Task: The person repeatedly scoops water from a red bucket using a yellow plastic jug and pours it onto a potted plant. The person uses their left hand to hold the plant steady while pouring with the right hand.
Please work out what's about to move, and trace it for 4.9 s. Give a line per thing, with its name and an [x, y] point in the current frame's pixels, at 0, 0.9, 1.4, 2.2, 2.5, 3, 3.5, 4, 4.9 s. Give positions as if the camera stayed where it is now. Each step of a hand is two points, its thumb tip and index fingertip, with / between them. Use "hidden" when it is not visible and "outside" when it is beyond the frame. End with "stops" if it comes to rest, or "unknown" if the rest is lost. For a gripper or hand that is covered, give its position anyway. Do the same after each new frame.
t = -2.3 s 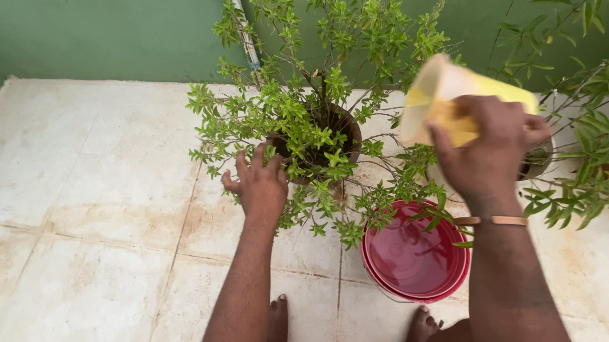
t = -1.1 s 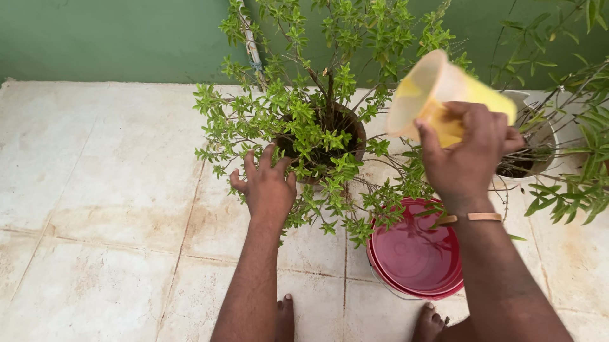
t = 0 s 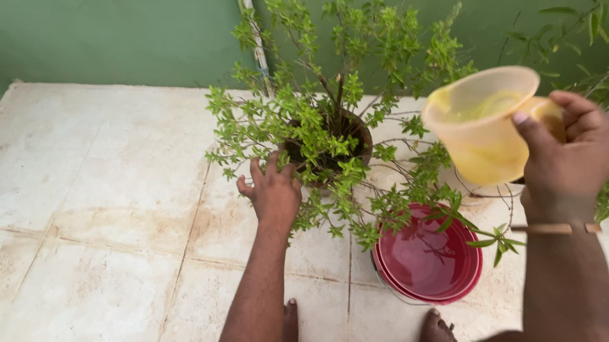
yellow plastic jug: [483, 126] [374, 121] [364, 121] [360, 128] [353, 126] [366, 104] [335, 100] [321, 102] [328, 94]
left hand: [293, 185]/[291, 170] [306, 195]/[300, 173] [297, 194]/[290, 173] [295, 196]/[284, 167] [294, 198]/[284, 165] [288, 187]/[272, 157] [354, 189]/[321, 154] [371, 194]/[348, 157] [370, 196]/[347, 160]
right hand: [520, 116]/[554, 99] [376, 76]/[386, 59] [362, 73]/[376, 58] [357, 84]/[368, 64] [348, 81]/[359, 61] [360, 30]/[371, 14] [338, 30]/[350, 16] [312, 42]/[325, 24] [311, 21]/outside

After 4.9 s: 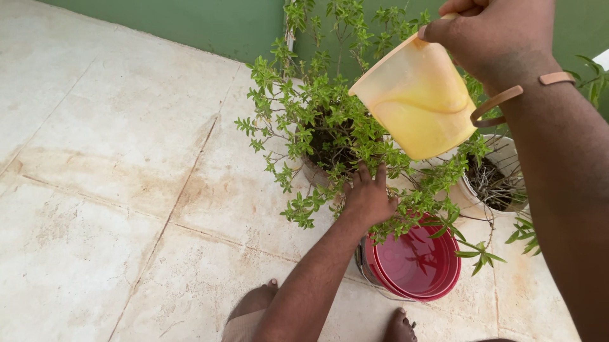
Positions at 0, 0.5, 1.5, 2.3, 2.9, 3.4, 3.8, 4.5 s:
yellow plastic jug: [416, 100] [425, 94] [402, 83] [398, 79] [400, 81] [398, 80] [389, 79] [393, 84]
right hand: [427, 31]/[449, 16] [434, 26]/[461, 8] [398, 28]/[420, 3] [392, 29]/outside [394, 29]/outside [388, 32]/outside [383, 32]/outside [380, 41]/[393, 11]

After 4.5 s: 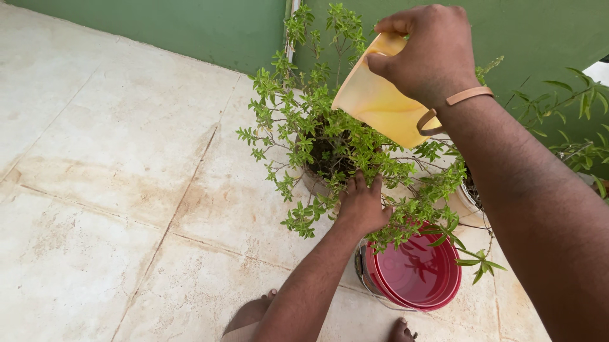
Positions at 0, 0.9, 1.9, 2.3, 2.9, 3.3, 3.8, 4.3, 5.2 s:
yellow plastic jug: [385, 98] [383, 95] [382, 95] [390, 95] [419, 66] [418, 59] [415, 61] [482, 188] [513, 184]
left hand: [391, 209]/[376, 173] [390, 210]/[376, 174] [389, 210]/[375, 174] [390, 209]/[375, 173] [390, 208]/[375, 173] [389, 208]/[375, 173] [387, 209]/[372, 174] [385, 206]/[365, 171] [375, 196]/[355, 164]
right hand: [372, 57]/[384, 29] [367, 58]/[376, 30] [378, 59]/[386, 30] [386, 62]/[391, 37] [369, 82]/[362, 56] [369, 77]/[367, 56] [439, 66]/[452, 43] [520, 210]/[541, 205] [563, 221]/[589, 208]

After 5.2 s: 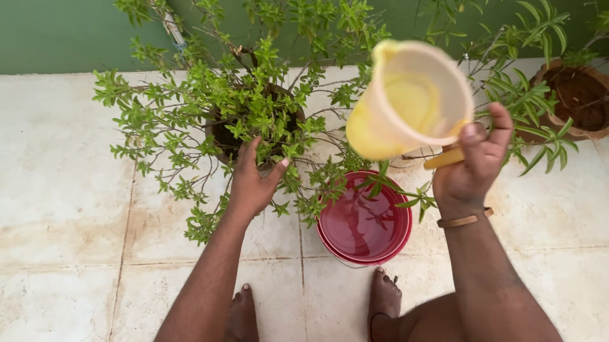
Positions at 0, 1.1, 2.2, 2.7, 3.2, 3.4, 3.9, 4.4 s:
yellow plastic jug: [409, 103] [382, 217] [370, 217] [370, 216] [369, 216] [368, 216] [366, 224] [374, 201]
right hand: [465, 127]/[491, 102] [387, 208]/[380, 191] [374, 218]/[367, 193] [371, 217]/[366, 194] [372, 216]/[367, 193] [371, 217]/[366, 195] [384, 225]/[376, 199] [408, 198]/[395, 173]

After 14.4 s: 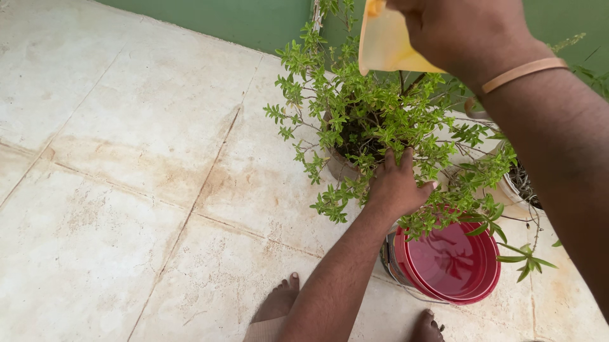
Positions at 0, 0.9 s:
left hand: [433, 186]/[406, 148] [420, 194]/[397, 152]

